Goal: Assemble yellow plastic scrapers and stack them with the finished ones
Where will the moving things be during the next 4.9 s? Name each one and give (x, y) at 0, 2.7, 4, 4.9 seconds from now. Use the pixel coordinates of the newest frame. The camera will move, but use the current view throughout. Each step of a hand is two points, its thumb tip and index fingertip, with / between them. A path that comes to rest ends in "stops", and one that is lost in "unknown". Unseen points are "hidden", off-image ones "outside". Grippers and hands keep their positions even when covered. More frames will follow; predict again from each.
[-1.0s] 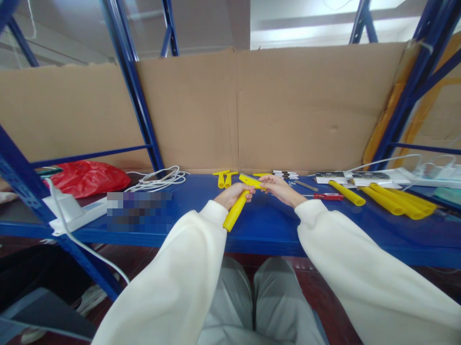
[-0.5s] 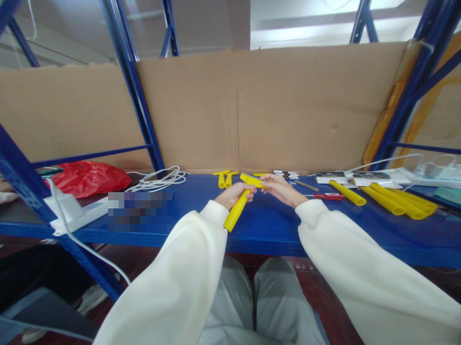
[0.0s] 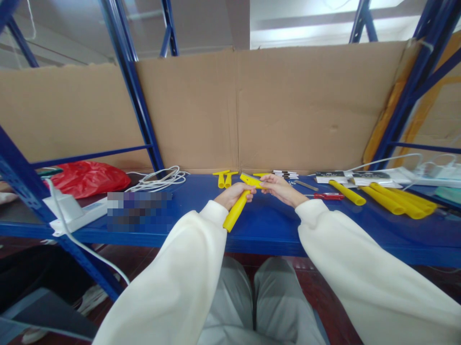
red-handled screwdriver: (318, 196) (304, 192) (290, 185) (290, 184)
left hand: (256, 190)/(256, 187) (242, 186)/(241, 182) (246, 193)/(246, 190) (247, 192)/(246, 190)
right hand: (257, 185)/(261, 180) (316, 190)/(315, 190) (301, 184)/(297, 182) (301, 184)/(296, 183)

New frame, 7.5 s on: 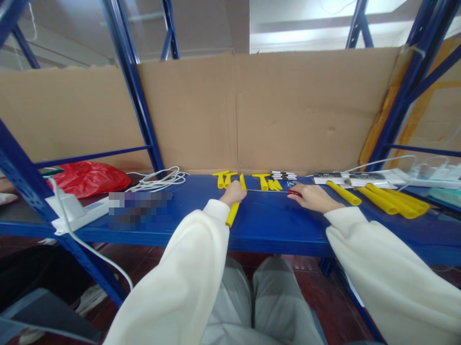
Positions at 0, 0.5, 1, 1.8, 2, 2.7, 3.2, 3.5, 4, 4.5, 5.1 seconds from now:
right hand: (288, 194)/(289, 194) (287, 195)/(289, 195) (287, 196)/(289, 195) (287, 196)/(289, 198) (286, 197)/(287, 197) (288, 197)/(289, 197) (287, 198)/(290, 197) (286, 197)/(288, 198) (285, 198)/(287, 200) (288, 198)/(289, 198) (297, 195)/(295, 197)

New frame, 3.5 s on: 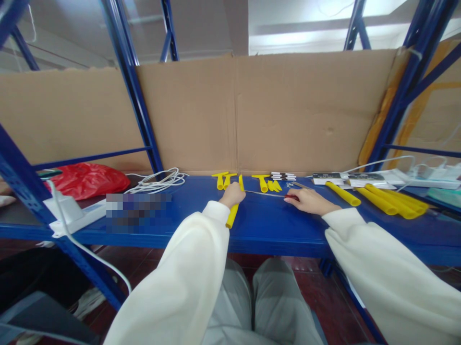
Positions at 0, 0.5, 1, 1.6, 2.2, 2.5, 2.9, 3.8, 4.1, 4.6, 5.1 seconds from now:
yellow plastic scraper: (236, 205) (235, 205) (235, 205) (235, 205) (235, 205) (236, 205) (235, 198) (243, 197) (244, 198) (248, 192) (249, 190)
red-handled screwdriver: (279, 196) (280, 196) (280, 197) (288, 195) (296, 193) stops
left hand: (241, 193)/(240, 192) (241, 193)/(239, 191) (242, 192)/(240, 191) (241, 193)/(239, 191) (241, 193)/(239, 191) (243, 194)/(243, 194) (240, 186)/(237, 178) (247, 198)/(253, 189) (247, 199)/(252, 189) (251, 194)/(258, 183) (248, 193)/(260, 185)
right hand: (285, 198)/(288, 199) (285, 199)/(287, 201) (288, 199)/(288, 199) (297, 196)/(295, 198) (311, 193)/(301, 185) (307, 189)/(300, 174) (307, 190)/(298, 177) (299, 187)/(292, 186) (294, 188)/(287, 188) (292, 187)/(290, 191) (280, 180)/(283, 184)

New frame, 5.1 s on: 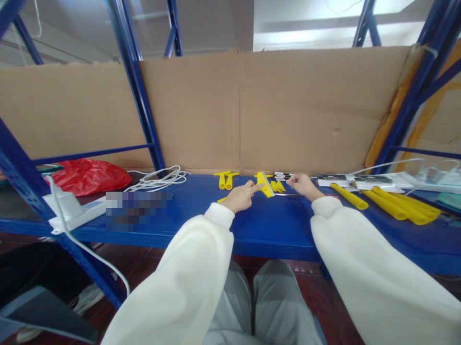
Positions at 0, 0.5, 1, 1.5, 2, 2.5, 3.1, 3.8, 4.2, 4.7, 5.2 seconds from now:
yellow plastic scraper: (252, 190) (254, 190) (253, 191) (253, 191) (253, 191) (254, 189) (255, 191) (242, 197) stops
left hand: (251, 194)/(264, 185) (253, 193)/(265, 185) (253, 194)/(265, 186) (253, 195)/(264, 186) (253, 194)/(264, 185) (253, 194)/(263, 184) (253, 196)/(266, 189) (252, 185)/(248, 172) (251, 190)/(247, 177) stops
right hand: (284, 181)/(287, 185) (264, 185)/(269, 189) (264, 188)/(269, 191) (264, 189)/(267, 184) (265, 188)/(268, 189) (265, 188)/(269, 182) (265, 190)/(267, 184) unknown

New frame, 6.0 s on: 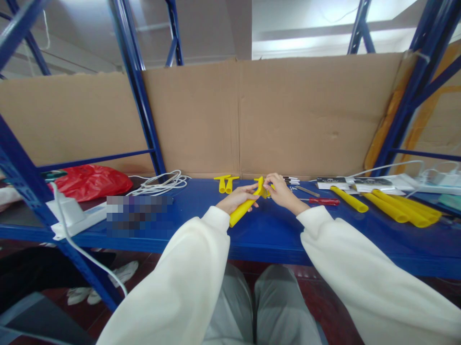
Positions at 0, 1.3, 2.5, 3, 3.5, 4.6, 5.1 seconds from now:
yellow plastic scraper: (249, 203) (251, 204) (252, 202) (245, 196) (238, 198) (239, 200) (241, 201)
red-handled screwdriver: (308, 200) (308, 200) (308, 200) (308, 200) (304, 200) (303, 194) (291, 187)
left hand: (259, 197)/(260, 182) (264, 199)/(266, 183) (264, 195)/(266, 181) (252, 186)/(250, 172) (243, 186)/(237, 174) (247, 188)/(240, 176) (251, 192)/(246, 178)
right hand: (264, 184)/(264, 187) (264, 185)/(266, 185) (263, 182)/(264, 185) (266, 188)/(269, 184) (301, 202)/(307, 201) (311, 195)/(313, 193) (298, 191)/(303, 188)

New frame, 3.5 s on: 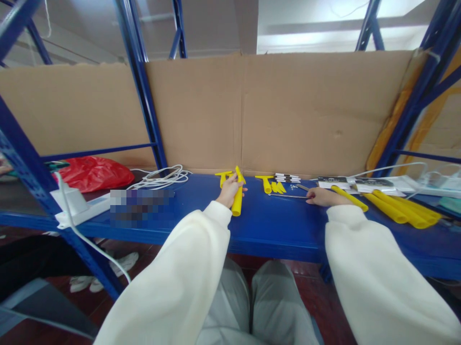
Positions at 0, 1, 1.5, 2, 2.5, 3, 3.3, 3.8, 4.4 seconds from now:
red-handled screwdriver: (304, 197) (303, 192) (292, 184) (291, 184) (292, 185) (292, 184) (292, 184) (293, 184) (289, 185)
left hand: (244, 183)/(238, 170) (247, 184)/(241, 172) (251, 188)/(247, 175) (252, 189)/(250, 176) (253, 190)/(252, 175) (254, 190)/(252, 175) (256, 189)/(254, 175) (256, 189)/(255, 175) (253, 191)/(251, 176)
right hand: (301, 200)/(307, 199) (311, 193)/(313, 191) (298, 189)/(303, 186) (297, 188)/(301, 186) (298, 189)/(303, 186) (297, 188)/(303, 186) (298, 188)/(303, 186) (298, 188)/(303, 186) (297, 188)/(299, 187)

